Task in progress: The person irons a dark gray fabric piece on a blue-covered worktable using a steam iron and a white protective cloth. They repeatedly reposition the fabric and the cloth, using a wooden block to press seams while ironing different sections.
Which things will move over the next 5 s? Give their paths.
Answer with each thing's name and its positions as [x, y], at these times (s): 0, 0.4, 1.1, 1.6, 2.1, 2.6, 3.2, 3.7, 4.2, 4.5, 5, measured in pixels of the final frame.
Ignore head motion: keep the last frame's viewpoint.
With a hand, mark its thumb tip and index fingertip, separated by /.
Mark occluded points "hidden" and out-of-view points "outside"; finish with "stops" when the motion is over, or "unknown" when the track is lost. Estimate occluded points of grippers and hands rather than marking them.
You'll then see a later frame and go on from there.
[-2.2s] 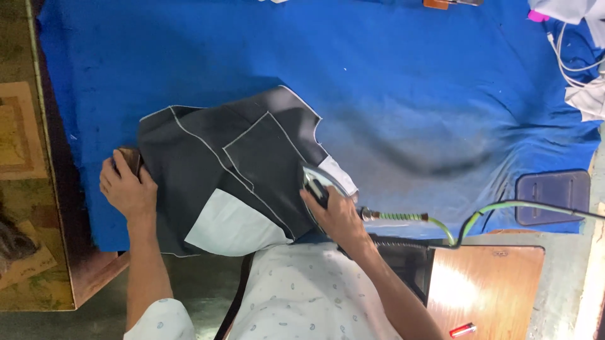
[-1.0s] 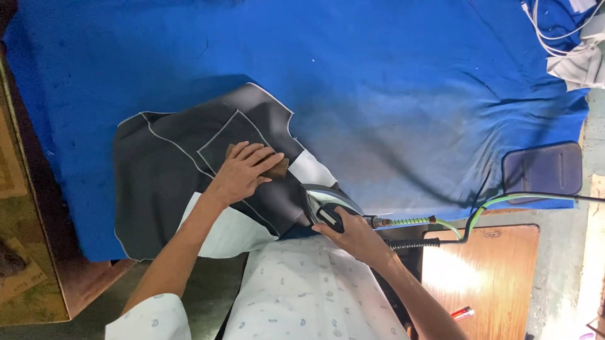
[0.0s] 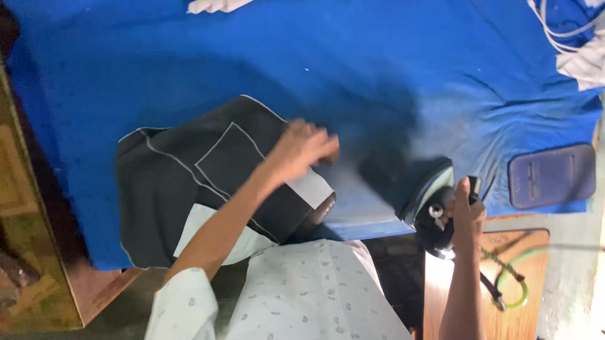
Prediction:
steam iron: [438, 208] [434, 204] [434, 210] [434, 210] [434, 210] [434, 210] [389, 225] [288, 207] [244, 184] [244, 182] [283, 229]
wooden block: [317, 146] [306, 99] stops
dark gray fabric piece with white panels: [213, 184] [210, 185] [209, 191] [196, 241] [237, 216] [235, 219] [235, 213] [234, 216] stops
left hand: [316, 157]/[339, 144] [282, 149]/[285, 143] [209, 182]/[212, 186] [144, 219]/[152, 214] [276, 163]/[268, 153] [274, 157]/[264, 146] [271, 158]/[261, 145] [259, 150]/[258, 143] [180, 185]/[187, 178] [186, 199]/[192, 191] [198, 181]/[205, 173]
right hand: [468, 182]/[453, 205] [461, 180]/[483, 186] [279, 215]/[287, 174] [220, 296]/[241, 286] [296, 243]/[308, 220] [397, 211]/[425, 204] [404, 213]/[403, 220] [274, 201]/[296, 214] [215, 183]/[250, 178] [203, 181]/[242, 165] [252, 254]/[278, 236]

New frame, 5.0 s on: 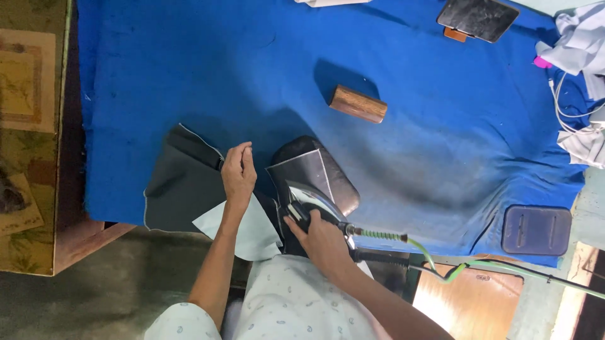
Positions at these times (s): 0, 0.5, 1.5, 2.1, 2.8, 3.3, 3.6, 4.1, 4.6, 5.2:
steam iron: [317, 215] [287, 150] [334, 199] [310, 219] [443, 225] stops
dark gray fabric piece with white panels: [246, 200] [246, 200] [246, 200] [246, 200] [246, 200] [246, 207] [234, 211] [257, 173] [268, 168] [276, 166]
left hand: [245, 148]/[251, 144] [226, 155]/[230, 150] [241, 147]/[246, 143] [206, 167]/[208, 161] [227, 244]/[244, 239] [242, 250]/[240, 235] [168, 249]/[167, 217] [207, 236]/[200, 231] [321, 212]/[323, 204] [329, 213]/[331, 207]
right hand: [284, 232]/[308, 222] [261, 143]/[282, 150] [318, 186]/[341, 197] [281, 249]/[303, 231] [473, 200]/[461, 223] [359, 243]/[345, 261] [367, 241]/[358, 248] [357, 213]/[341, 206] [340, 209]/[333, 207] [344, 206]/[337, 211]

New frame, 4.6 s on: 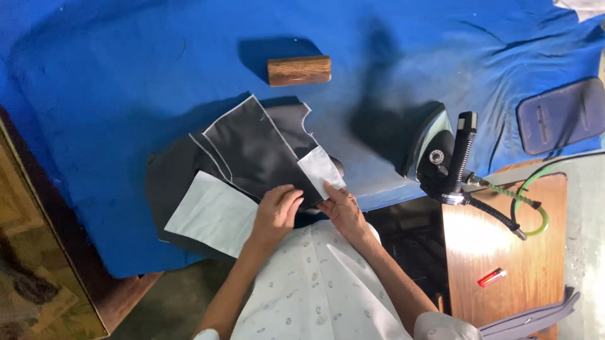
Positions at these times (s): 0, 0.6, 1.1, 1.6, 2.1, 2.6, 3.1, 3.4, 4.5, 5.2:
steam iron: [439, 157] [439, 157] [439, 157] [439, 157] [439, 157] [439, 157] [439, 157] [439, 157] [316, 196] [293, 165]
dark gray fabric piece with white panels: [241, 175] [243, 172] [246, 171] [234, 187] [225, 188] [85, 239] [214, 178] [222, 171] [206, 181] [208, 180]
left hand: [300, 200]/[300, 192] [313, 195]/[313, 189] [293, 192]/[297, 195] [198, 263]/[206, 267] [232, 262]/[231, 281] [5, 266]/[17, 272] [275, 161]/[276, 146] [298, 175]/[299, 153] [275, 150]/[259, 148] [260, 131]/[250, 141]
right hand: [326, 185]/[322, 184] [321, 184]/[319, 191] [323, 181]/[319, 186] [324, 184]/[324, 180] [194, 209]/[178, 195] [152, 259]/[157, 254] [370, 196]/[377, 190] [472, 148]/[485, 151] [302, 199]/[328, 190] [269, 150]/[292, 163]

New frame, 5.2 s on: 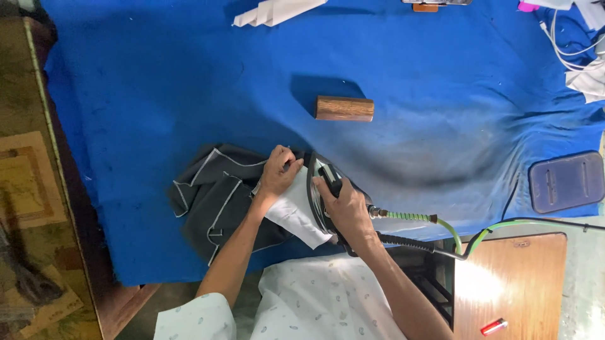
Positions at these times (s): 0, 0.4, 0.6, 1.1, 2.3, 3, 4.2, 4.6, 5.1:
steam iron: [333, 198] [336, 203] [342, 203] [347, 203] [383, 220] [350, 223] [446, 264] [418, 247] [342, 203]
dark gray fabric piece with white panels: [246, 200] [246, 203] [247, 203] [249, 203] [278, 188] [273, 186] [279, 195] [277, 197] [271, 185]
left hand: [302, 160]/[291, 168] [302, 160]/[291, 169] [302, 159]/[290, 168] [303, 159]/[290, 170] [302, 167]/[294, 155] [289, 166]/[278, 185] [348, 198]/[350, 177] [340, 208]/[349, 188] [309, 152]/[323, 137]
right hand: [316, 182]/[333, 196] [316, 199]/[338, 206] [322, 200]/[341, 204] [337, 177]/[352, 195] [373, 226]/[390, 219] [323, 241]/[344, 236] [437, 259]/[435, 257] [423, 235]/[423, 252] [345, 179]/[343, 204]

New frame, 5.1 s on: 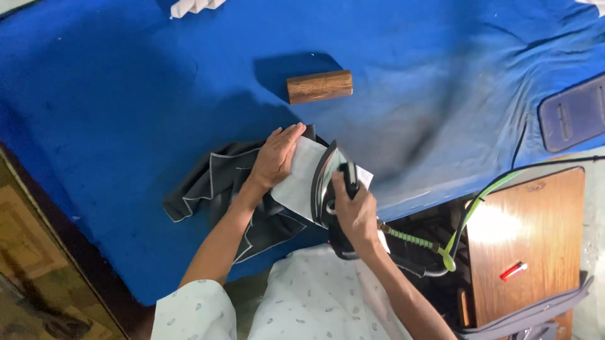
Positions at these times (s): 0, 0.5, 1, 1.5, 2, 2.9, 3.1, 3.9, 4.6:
steam iron: [337, 196] [327, 197] [356, 224] [462, 248] [370, 218] [364, 215] [358, 216] [343, 209] [489, 197]
dark gray fabric piece with white panels: [260, 191] [257, 192] [253, 196] [269, 182] [270, 185] [271, 183] [271, 184] [271, 182] [281, 196]
left hand: [293, 145]/[304, 126] [293, 144]/[303, 125] [293, 148]/[304, 129] [371, 160]/[378, 133] [291, 164]/[271, 169] [275, 152]/[271, 162] [277, 155]/[272, 165] [277, 153]/[272, 161] [235, 207]/[237, 199]
right hand: [334, 172]/[338, 198] [331, 171]/[335, 198] [364, 180]/[366, 206] [456, 207]/[455, 231] [357, 228]/[371, 206] [351, 224]/[369, 214] [343, 226]/[371, 216] [337, 221]/[347, 209] [486, 148]/[472, 159]

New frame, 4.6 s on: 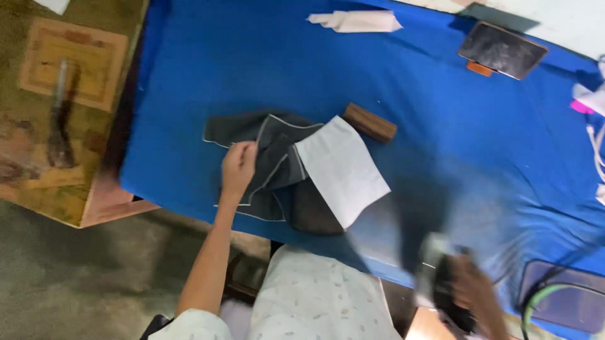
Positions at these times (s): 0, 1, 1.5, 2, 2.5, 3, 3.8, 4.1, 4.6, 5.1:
steam iron: [446, 283] [520, 282] [520, 282] [520, 282] [520, 282] [520, 282] [520, 282] [520, 282] [538, 294] [494, 290]
wooden block: [370, 122] [370, 122] [365, 118] [395, 117] stops
dark gray fabric piece with white panels: [288, 167] [278, 151] [243, 116] [160, 49] [81, 30] [160, 106] [249, 158] [245, 160] [272, 162] [244, 164]
dark padded pressing cushion: [317, 198] [317, 198] [317, 198] [330, 202] [319, 184] [326, 186] stops
left hand: [252, 147]/[257, 146] [253, 135]/[257, 134] [161, 120]/[171, 119] [88, 82]/[102, 78] outside [10, 32]/[26, 33] [272, 181]/[284, 175] [300, 175]/[314, 167] [285, 159]/[274, 147] [302, 158]/[297, 149]
right hand: [467, 263]/[451, 264] [534, 260]/[567, 293] [367, 133]/[378, 114] [348, 245]/[351, 238] [335, 204]/[349, 203] [267, 156]/[252, 164] [314, 209]/[320, 201] [317, 219]/[328, 201] [567, 289]/[544, 313] [516, 264]/[499, 272]

